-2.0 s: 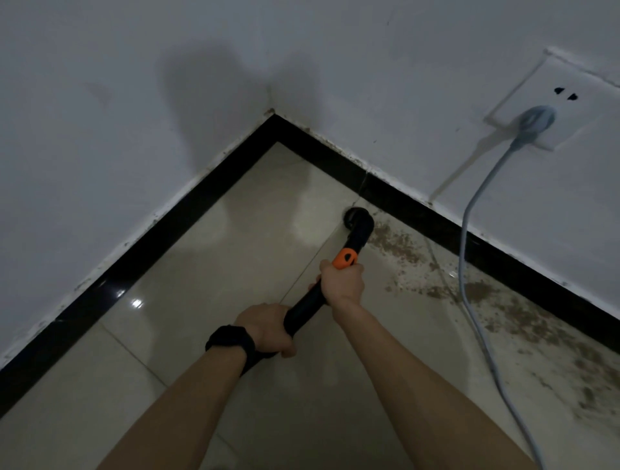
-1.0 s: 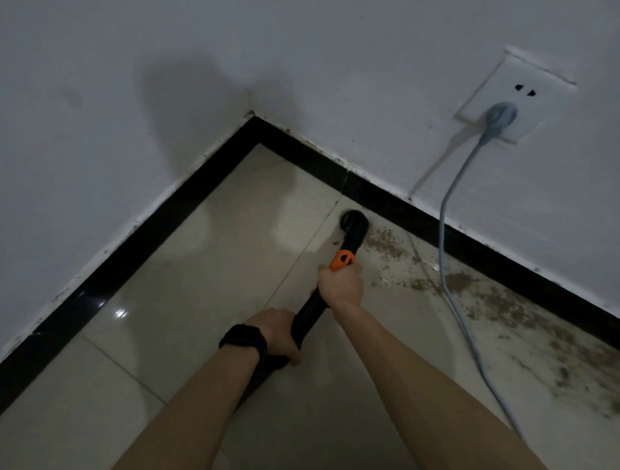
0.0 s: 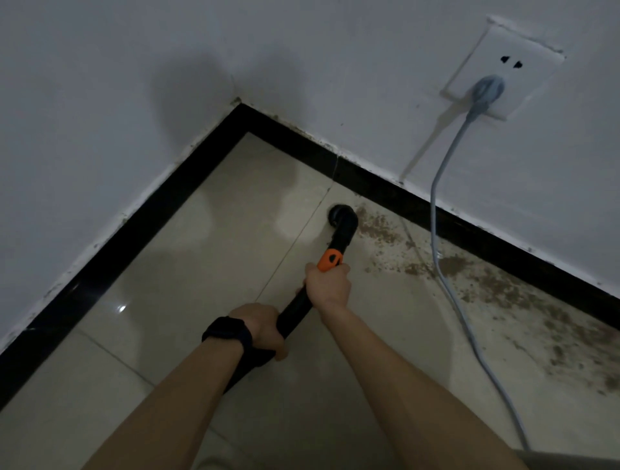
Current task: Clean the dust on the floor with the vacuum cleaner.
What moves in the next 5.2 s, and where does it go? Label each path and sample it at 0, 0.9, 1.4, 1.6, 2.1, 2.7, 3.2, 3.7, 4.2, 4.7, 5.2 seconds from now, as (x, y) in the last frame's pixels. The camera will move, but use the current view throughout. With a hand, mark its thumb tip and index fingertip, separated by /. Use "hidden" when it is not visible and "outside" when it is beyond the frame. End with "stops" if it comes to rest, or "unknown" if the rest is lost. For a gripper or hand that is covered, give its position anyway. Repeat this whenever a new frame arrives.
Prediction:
black vacuum hose with orange-trimmed nozzle: (299, 305) (321, 292) (291, 348) (292, 356) (278, 333) (302, 290) (304, 270) (289, 321) (307, 309) (322, 284) (318, 285)
left hand: (282, 360)/(275, 337) (309, 345)/(302, 320) (257, 410)/(244, 376) (250, 411)/(241, 374) (246, 384)/(243, 355) (281, 329)/(273, 305) (287, 312)/(278, 293) (249, 371)/(253, 355) (272, 354)/(277, 338) (301, 328)/(295, 307) (287, 336)/(292, 309)
right hand: (305, 263)/(324, 268) (321, 256)/(333, 255) (303, 315)/(311, 315) (308, 322)/(316, 322) (295, 296)/(308, 301) (320, 252)/(331, 259) (314, 233)/(329, 239) (305, 294)/(317, 295) (323, 275)/(334, 282) (334, 246)/(342, 253) (328, 253)/(336, 255)

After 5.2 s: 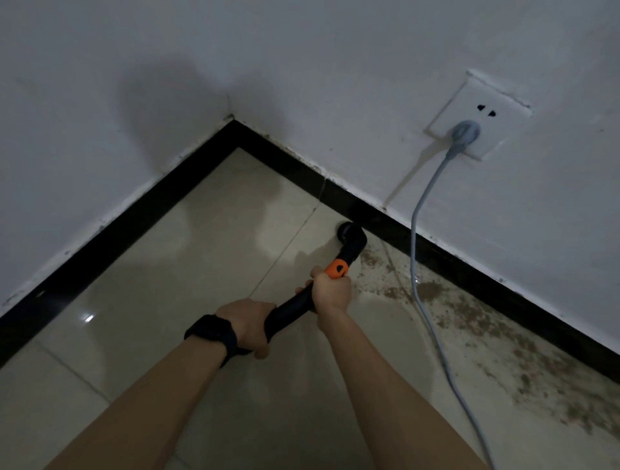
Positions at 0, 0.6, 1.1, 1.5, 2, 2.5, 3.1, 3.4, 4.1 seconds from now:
black vacuum hose with orange-trimmed nozzle: (298, 305) (248, 377) (279, 362) (299, 332) (306, 315) (312, 311) (274, 378) (281, 382) (311, 333)
left hand: (263, 357)/(271, 328) (181, 417)/(190, 392) (217, 410)/(228, 381) (257, 377)/(263, 347) (273, 357)/(273, 329) (281, 356)/(281, 325) (208, 422)/(211, 392) (219, 428)/(219, 398) (273, 379)/(276, 350)
right hand: (311, 273)/(318, 276) (270, 345)/(281, 348) (300, 332)/(309, 334) (319, 302)/(327, 303) (327, 283)/(334, 286) (331, 278)/(338, 280) (297, 351)/(306, 351) (307, 355)/(315, 356) (327, 301)/(334, 304)

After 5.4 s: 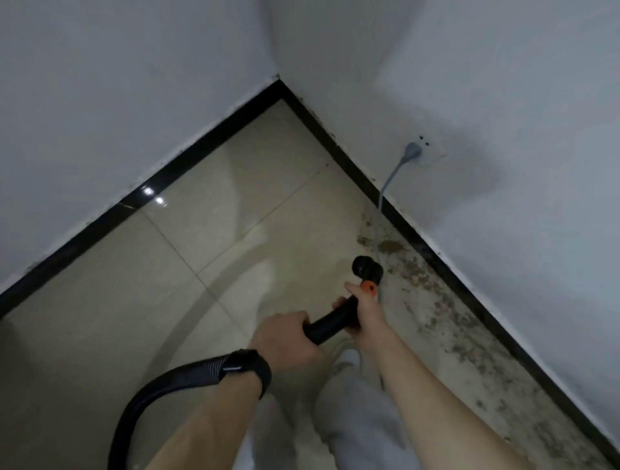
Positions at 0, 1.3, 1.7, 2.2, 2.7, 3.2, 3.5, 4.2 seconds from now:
black vacuum hose with orange-trimmed nozzle: (337, 319) (401, 333) (473, 359) (460, 339) (420, 315) (395, 299) (391, 295) (387, 289)
gray power cord: (379, 228) (379, 228) (379, 228) (379, 228) (323, 254) (297, 227) (326, 248) (306, 228)
left hand: (324, 352)/(311, 338) (410, 409)/(383, 403) (430, 387)/(419, 382) (387, 313)/(371, 299) (325, 288)/(330, 280) (301, 281)/(297, 262) (313, 287)/(305, 272) (304, 260)/(309, 268)
right hand: (339, 285)/(343, 294) (389, 320)/(386, 313) (459, 356)/(458, 354) (447, 343)/(447, 340) (409, 322)/(408, 315) (383, 299)/(390, 297) (381, 296)/(385, 293) (378, 287)/(385, 287)

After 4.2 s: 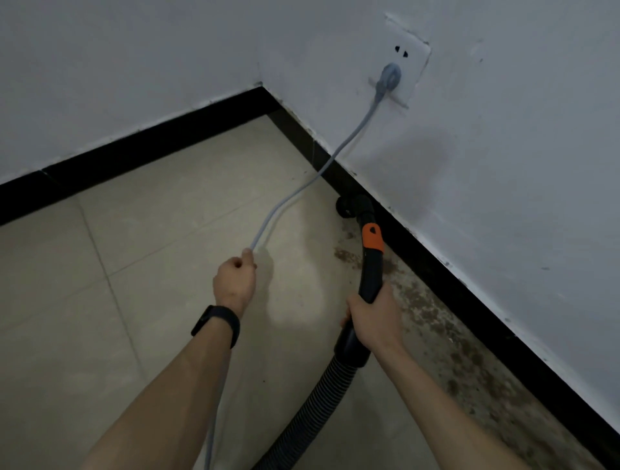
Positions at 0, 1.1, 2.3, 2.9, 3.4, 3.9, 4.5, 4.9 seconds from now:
black vacuum hose with orange-trimmed nozzle: (366, 298) (385, 319) (387, 387) (375, 368) (335, 371) (382, 444) (394, 326) (370, 297)
gray power cord: (264, 223) (263, 225) (266, 255) (241, 253) (250, 263) (260, 282) (293, 263) (251, 239)
left hand: (248, 249)/(257, 268) (256, 243)/(263, 256) (246, 283)/(243, 295) (217, 282)/(213, 293) (229, 290)/(223, 303) (236, 319)/(230, 334) (272, 301)/(267, 315) (233, 270)/(233, 283)
right hand: (352, 296)/(363, 294) (370, 319)/(378, 314) (372, 394)/(378, 383) (356, 372)/(369, 356) (318, 384)/(330, 360) (366, 458)/(376, 437) (378, 329)/(391, 322) (357, 300)/(368, 294)

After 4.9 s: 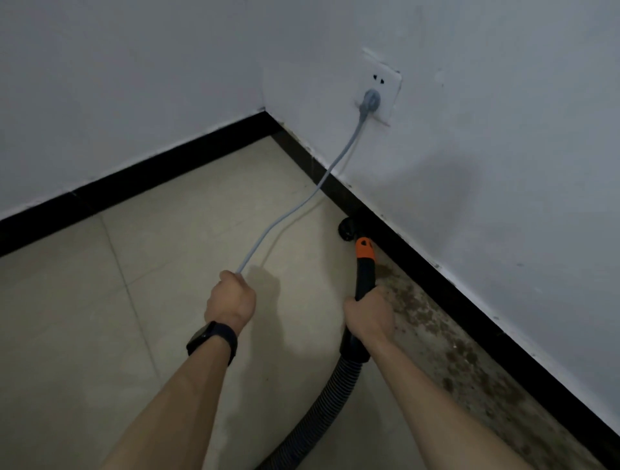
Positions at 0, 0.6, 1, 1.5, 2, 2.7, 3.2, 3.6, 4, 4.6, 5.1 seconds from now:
black vacuum hose with orange-trimmed nozzle: (363, 298) (379, 336) (377, 342) (355, 330) (338, 307) (359, 313) (343, 294) (352, 322) (364, 348) (373, 389) (356, 349)
gray power cord: (255, 248) (292, 263) (303, 269) (302, 289) stops
left hand: (237, 275)/(237, 287) (259, 319)/(267, 290) (282, 332)/(284, 297) (332, 333)/(337, 353) (323, 318)/(333, 340) (387, 347)/(362, 345) (365, 315)/(344, 314) (376, 350)/(359, 341) (392, 386)/(365, 369) (391, 430)/(368, 410) (372, 397)/(350, 370)
right hand: (350, 300)/(362, 295) (374, 333)/(393, 328) (369, 335)/(390, 331) (342, 292)/(351, 299) (327, 264)/(337, 268) (344, 281)/(355, 275) (329, 261)/(344, 251) (340, 285)/(355, 276) (355, 306)/(372, 297) (372, 339)/(388, 330) (348, 305)/(354, 311)

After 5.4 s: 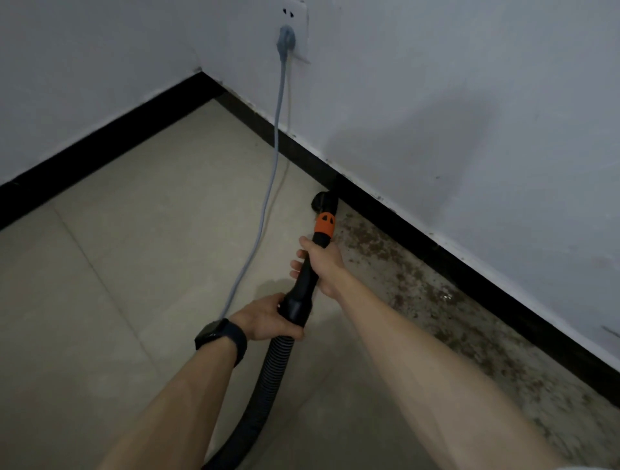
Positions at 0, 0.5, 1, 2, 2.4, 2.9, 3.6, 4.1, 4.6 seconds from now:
black vacuum hose with orange-trimmed nozzle: (305, 284) (253, 292) (295, 317) (302, 291) (307, 290) (322, 285) (248, 342) (244, 379) (292, 324)
left hand: (306, 336)/(297, 313) (232, 354)/(238, 342) (308, 360)/(298, 340) (318, 323)/(322, 324) (322, 319)/(322, 319) (319, 342)/(310, 325) (233, 423)/(239, 405) (226, 467)/(234, 448) (300, 379)/(279, 346)
right hand: (299, 242)/(304, 248) (257, 241)/(274, 255) (297, 263)/(309, 269) (298, 239)/(316, 242) (301, 236)/(317, 240) (322, 253)/(333, 254) (253, 287)/(280, 289) (255, 322)/(280, 314) (297, 271)/(323, 268)

